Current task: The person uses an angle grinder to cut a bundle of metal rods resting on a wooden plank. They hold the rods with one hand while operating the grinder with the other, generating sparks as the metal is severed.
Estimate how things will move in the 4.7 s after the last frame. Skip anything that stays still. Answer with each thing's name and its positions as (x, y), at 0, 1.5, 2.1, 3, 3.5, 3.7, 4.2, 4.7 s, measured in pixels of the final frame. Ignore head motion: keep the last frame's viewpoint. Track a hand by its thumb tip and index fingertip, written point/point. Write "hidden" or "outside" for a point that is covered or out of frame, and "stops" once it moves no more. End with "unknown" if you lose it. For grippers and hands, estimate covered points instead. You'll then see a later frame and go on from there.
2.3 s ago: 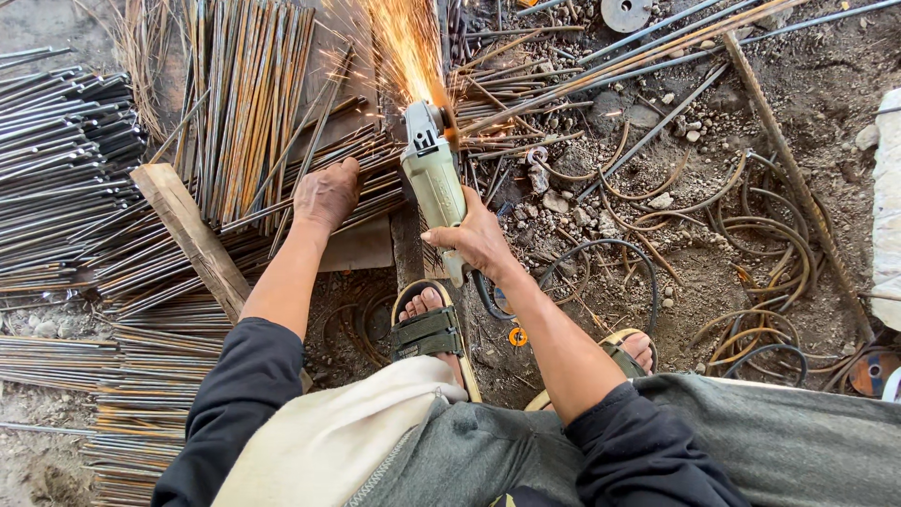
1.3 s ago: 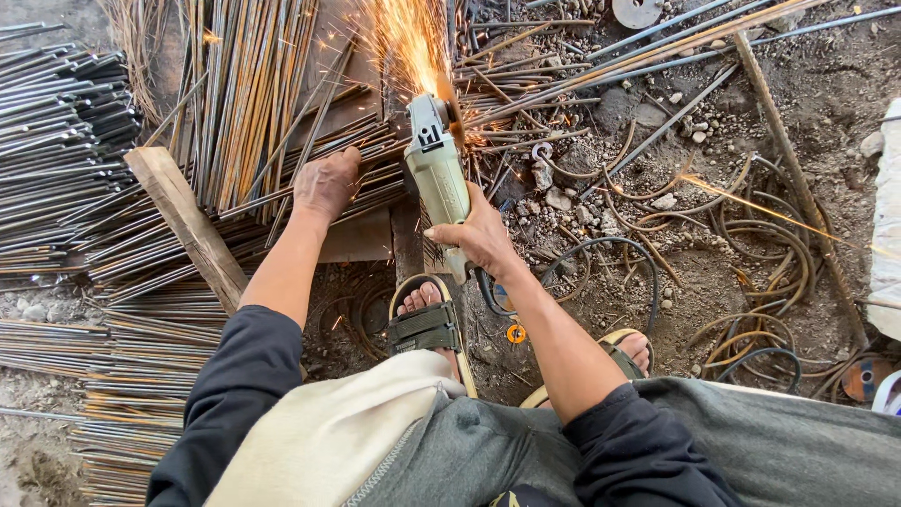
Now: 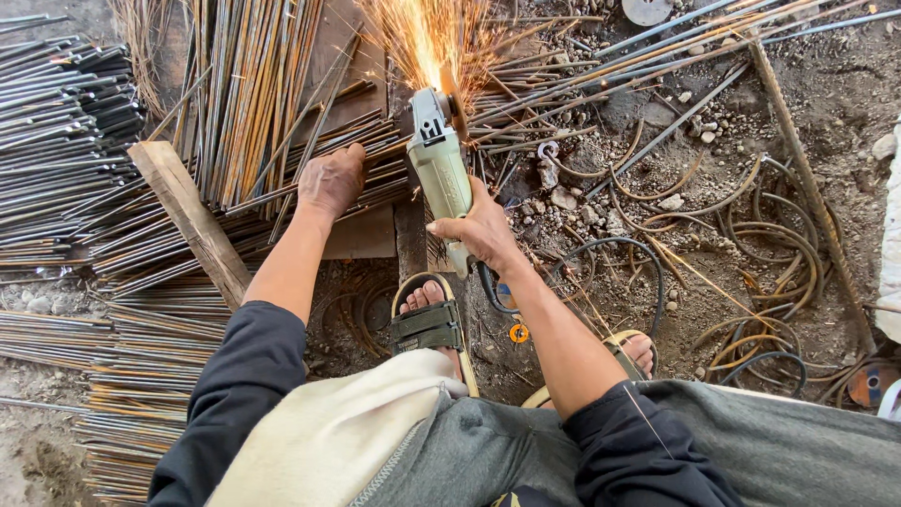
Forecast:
pale green angle grinder: (441, 172) (686, 158) outside outside outside outside outside (887, 129)
bundle of long rusty metal rods: (577, 85) (675, 52) (675, 52) (706, 38) (702, 39) (695, 44) (720, 25) (544, 71)
short metal measuring rod: hidden (285, 83) (367, 4) (553, 89) (553, 90) (537, 95) (542, 85) (295, 152)
bunch of short metal rods: hidden (269, 121) (288, 114) stops
left hand: (355, 163)/(353, 164) (288, 80)/(281, 93) (406, 1)/(373, 19) (564, 79)/(574, 61) (603, 102)/(568, 82) (580, 105)/(560, 79) (598, 82)/(556, 89) (353, 142)/(320, 162)
right hand: (424, 227)/(458, 178) (656, 287)/(655, 211) outside/(866, 159) outside outside/(897, 192) outside outside (859, 238)/(782, 179)

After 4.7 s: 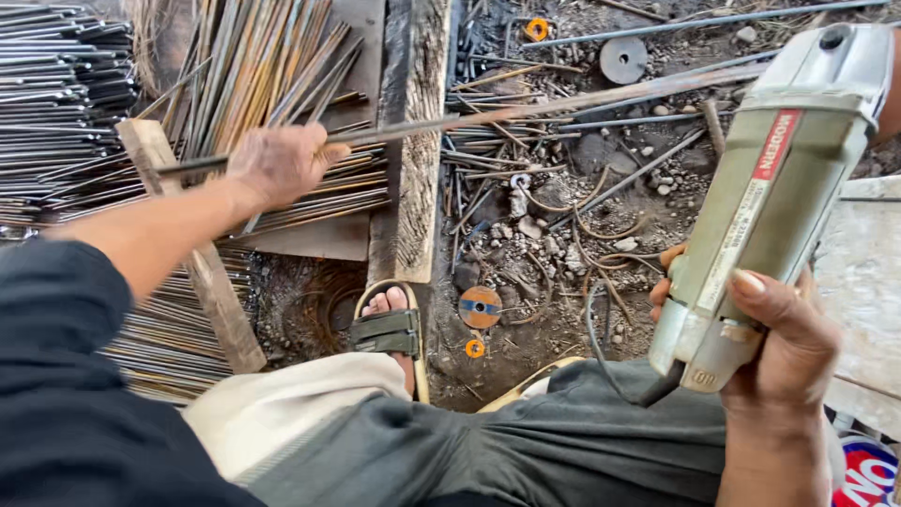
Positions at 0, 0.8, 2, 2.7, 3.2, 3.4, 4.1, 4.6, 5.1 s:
pale green angle grinder: (767, 204) (424, 199) (425, 195) (424, 201) (413, 207) stops
bundle of long rusty metal rods: (528, 110) (558, 138) (551, 141) (550, 137) (544, 141) stops
left hand: (345, 148)/(311, 161) (353, 197)/(321, 197) (351, 196)/(320, 196) (350, 195)/(323, 198) (341, 200)/(312, 202) stops
right hand: (737, 286)/(697, 233) (407, 255)/(446, 206) (405, 249)/(445, 206) (407, 252)/(447, 208) (396, 259)/(433, 215) stops

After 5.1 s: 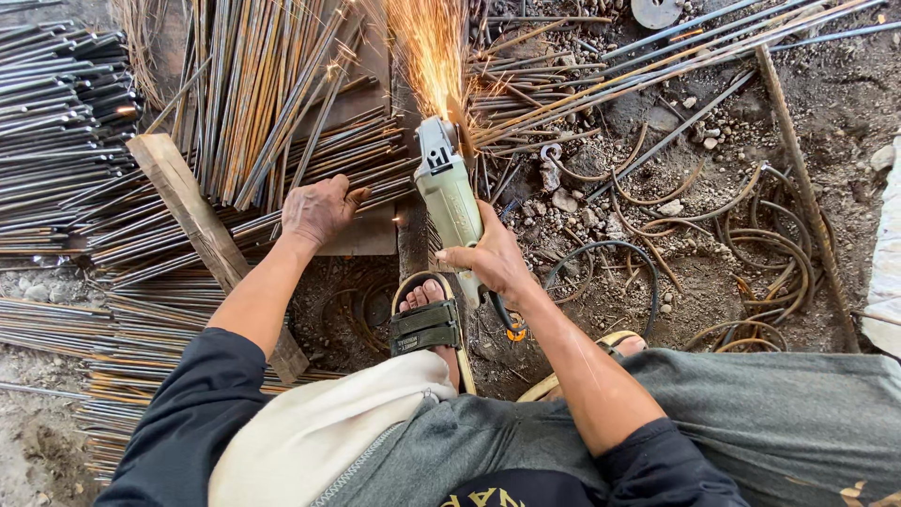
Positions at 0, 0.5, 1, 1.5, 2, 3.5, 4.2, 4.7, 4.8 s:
pale green angle grinder: (449, 197) (445, 190) (451, 198) (447, 191) (449, 197) (446, 190) (464, 203) (733, 209) (711, 206)
bundle of long rusty metal rods: (570, 104) (570, 104) (571, 104) (569, 104) (571, 101) (570, 102) (683, 51) stops
bunch of short metal rods: hidden hidden hidden hidden hidden hidden (346, 191) (268, 76) (275, 73)
left hand: (367, 189)/(338, 196) (368, 190)/(338, 197) (367, 190)/(339, 197) (365, 190)/(338, 197) (367, 190)/(337, 198) (370, 192)/(341, 200) (354, 193)/(336, 207) (282, 66)/(280, 90) (287, 63)/(283, 82)
right hand: (435, 253)/(468, 201) (428, 247)/(466, 193) (431, 257)/(468, 204) (428, 248)/(463, 196) (432, 256)/(466, 202) (431, 248)/(464, 195) (439, 269)/(478, 205) (690, 306)/(711, 240) (679, 293)/(687, 234)

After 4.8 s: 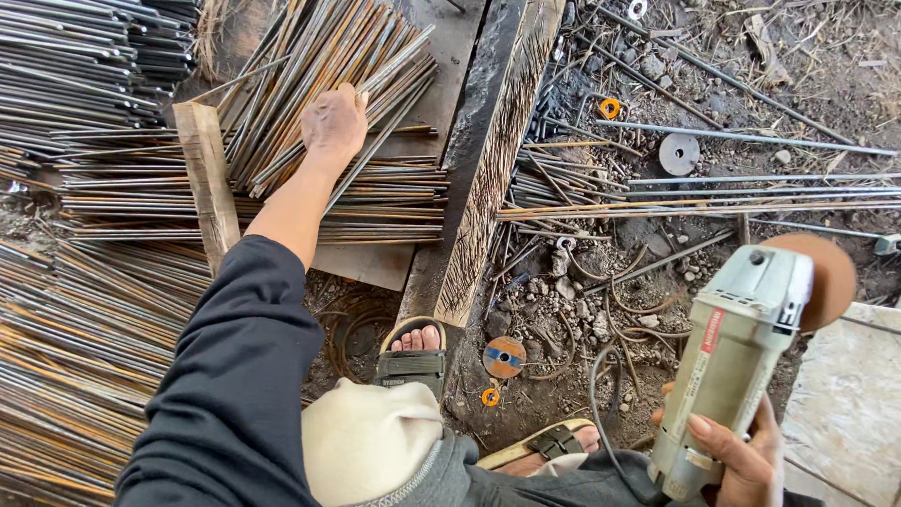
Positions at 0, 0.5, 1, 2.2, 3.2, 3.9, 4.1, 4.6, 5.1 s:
pale green angle grinder: (732, 359) (703, 349) (872, 372) (879, 392) (705, 342) (497, 255) (487, 249) (492, 244) (489, 241)
bundle of long rusty metal rods: (697, 207) (697, 207) (697, 207) (713, 204) (616, 195) (604, 205) stops
short metal measuring rod: hidden (317, 133) hidden (586, 203) (382, 192) hidden hidden hidden hidden
bunch of short metal rods: (355, 101) (358, 133) stops
left hand: (364, 94)/(351, 107) (339, 111)/(332, 121) unknown
right hand: (698, 427)/(701, 373) (679, 412)/(679, 362) (851, 464)/(811, 378) (870, 458)/(801, 397) (678, 398)/(683, 352) (478, 311)/(511, 265) (475, 310)/(507, 261) (468, 293)/(504, 253) (463, 289)/(500, 248)

